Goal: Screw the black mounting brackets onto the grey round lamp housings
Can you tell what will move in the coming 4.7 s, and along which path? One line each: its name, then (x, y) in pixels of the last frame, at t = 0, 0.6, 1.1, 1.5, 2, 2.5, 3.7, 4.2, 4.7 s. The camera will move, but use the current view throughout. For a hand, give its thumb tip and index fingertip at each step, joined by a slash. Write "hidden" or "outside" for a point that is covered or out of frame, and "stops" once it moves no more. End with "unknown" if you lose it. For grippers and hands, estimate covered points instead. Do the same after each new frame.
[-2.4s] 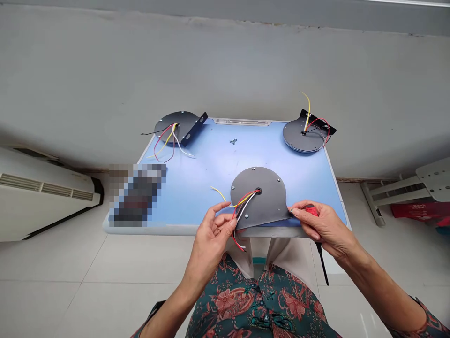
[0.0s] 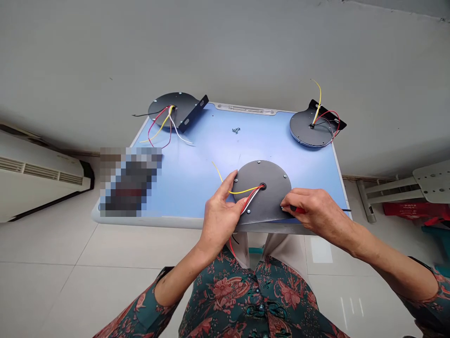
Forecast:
red-handled screwdriver: (313, 209) (371, 194) (335, 200) (334, 200) (334, 199) (325, 203) (322, 199) (315, 196) (313, 187)
grey round lamp housing with wires and screws: (262, 193) (262, 193) (263, 193) (262, 193) (262, 192) (261, 192) (262, 191) (267, 204) (261, 194)
small silver screw: (282, 207) (289, 212) (289, 212) (289, 212) (289, 212) (289, 212) (288, 214) (288, 213) hidden
left hand: (250, 198)/(238, 172) (253, 196)/(237, 171) (250, 196)/(236, 172) (251, 196)/(235, 171) (250, 196)/(236, 171) (251, 197)/(235, 171) (252, 195)/(239, 171) (243, 195)/(244, 174) (286, 202)/(287, 211)
right hand: (290, 207)/(289, 218) (346, 170)/(341, 190) (363, 161)/(344, 199) (361, 163)/(339, 197) (366, 164)/(343, 197) (351, 167)/(332, 197) (319, 188)/(332, 205) (307, 173)/(329, 200) (310, 186)/(305, 180)

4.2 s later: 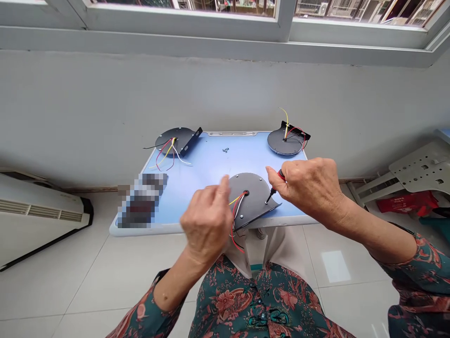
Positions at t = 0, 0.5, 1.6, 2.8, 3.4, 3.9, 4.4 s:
red-handled screwdriver: (277, 183) (275, 177) (273, 179) (273, 179) (272, 183) (266, 180) (254, 141)
left hand: (230, 191)/(230, 177) (268, 198)/(269, 204) (267, 200)/(269, 200) (267, 199)/(271, 204) (268, 201)/(270, 205) (262, 200)/(271, 193) (236, 189)/(236, 181)
right hand: (267, 168)/(289, 186) (271, 176)/(270, 174) (267, 168)/(284, 177) (278, 168)/(278, 174) (273, 179)/(273, 185) (264, 176)/(266, 180) (252, 127)/(255, 129)

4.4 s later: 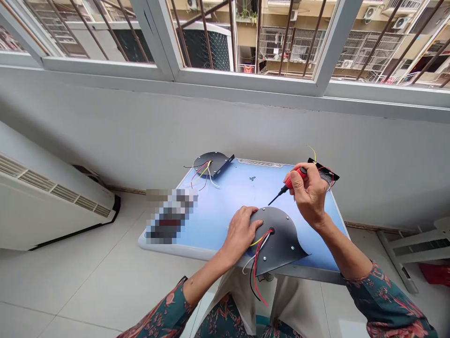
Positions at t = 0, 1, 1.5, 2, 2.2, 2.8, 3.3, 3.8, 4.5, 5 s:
red-handled screwdriver: (290, 183) (278, 187) (273, 187) (279, 182) (273, 181) (271, 183) (281, 179) (278, 182) (276, 180) (279, 182)
left hand: (258, 221)/(259, 213) (267, 198)/(272, 199) (266, 200)/(272, 203) (274, 196)/(276, 201) (273, 199)/(272, 204) (268, 214)/(274, 205) (268, 215)/(274, 206) (269, 201)/(274, 203) (270, 205)/(271, 207) (275, 206)/(269, 207)
right hand: (291, 172)/(292, 173) (274, 181)/(274, 181) (268, 186)/(269, 187) (280, 179)/(269, 167) (269, 180)/(271, 170) (271, 181)/(262, 171) (282, 171)/(275, 161) (276, 181)/(266, 162) (272, 179)/(271, 167) (275, 178)/(272, 166)

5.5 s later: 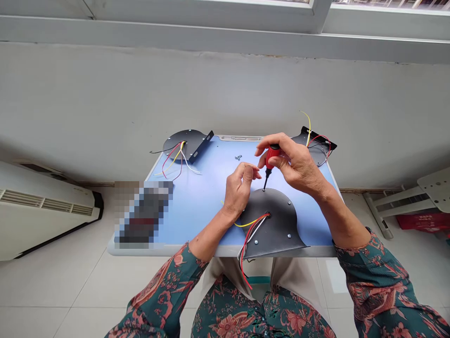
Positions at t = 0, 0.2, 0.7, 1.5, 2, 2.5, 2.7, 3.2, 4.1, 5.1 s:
red-handled screwdriver: (271, 162) (266, 172) (272, 162) (277, 168) (276, 165) (280, 164) (278, 165) (274, 165) (274, 166) (327, 193)
left hand: (251, 164)/(258, 173) (258, 183)/(259, 182) (265, 185)/(263, 188) (265, 186)/(267, 191) (266, 186)/(266, 189) (265, 186)/(269, 189) (266, 186)/(268, 187) (265, 186)/(266, 190) (263, 185)/(267, 185) (281, 197)/(291, 192)
right hand: (271, 158)/(260, 153) (266, 168)/(255, 172) (267, 152)/(264, 152) (282, 164)/(263, 161) (275, 157)/(265, 155) (279, 152)/(269, 153) (269, 155)/(275, 157) (268, 161)/(272, 159) (265, 157)/(277, 157) (337, 176)/(339, 177)

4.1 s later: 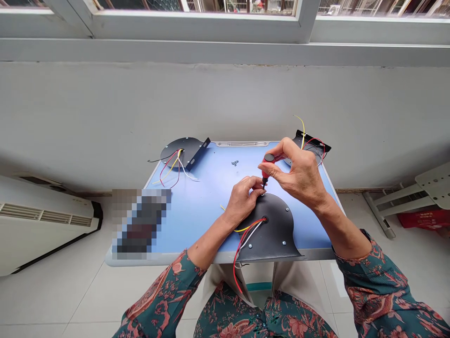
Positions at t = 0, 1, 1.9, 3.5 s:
red-handled screwdriver: (266, 170) (317, 195) (314, 201) (336, 245)
left hand: (259, 189)/(262, 189) (276, 200)/(286, 195) (278, 208)/(290, 204) (268, 269)/(263, 251)
right hand: (257, 162)/(269, 162) (325, 178)/(328, 179) (318, 187)/(317, 187) (303, 232)/(314, 240)

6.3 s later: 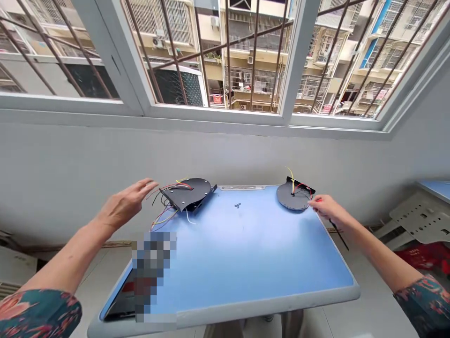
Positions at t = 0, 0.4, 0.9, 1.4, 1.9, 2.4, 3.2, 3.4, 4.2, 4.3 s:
red-handled screwdriver: (328, 217) (322, 202) (321, 208) (317, 236) (309, 239) (314, 241) (312, 244) (313, 243) (309, 236) (308, 235)
grey round lamp housing with black bracket and wires: (294, 196) (291, 196) (292, 208) (288, 235) (277, 238) stops
left hand: (137, 191)/(157, 186) (216, 210)/(224, 205) (280, 211)/(272, 203) (268, 240)/(269, 227) (260, 257)/(252, 227) (266, 261)/(258, 230) (269, 262)/(260, 230) (267, 261)/(261, 230) (264, 257)/(260, 233) (264, 256)/(259, 233)
right hand: (304, 202)/(306, 207) (304, 193)/(306, 192) (309, 206)/(309, 205) (314, 235)/(313, 239) (302, 239)/(300, 240) (302, 239)/(298, 236) (302, 243)/(296, 240) (302, 243)/(296, 239) (304, 239)/(298, 238) (304, 240)/(299, 238)

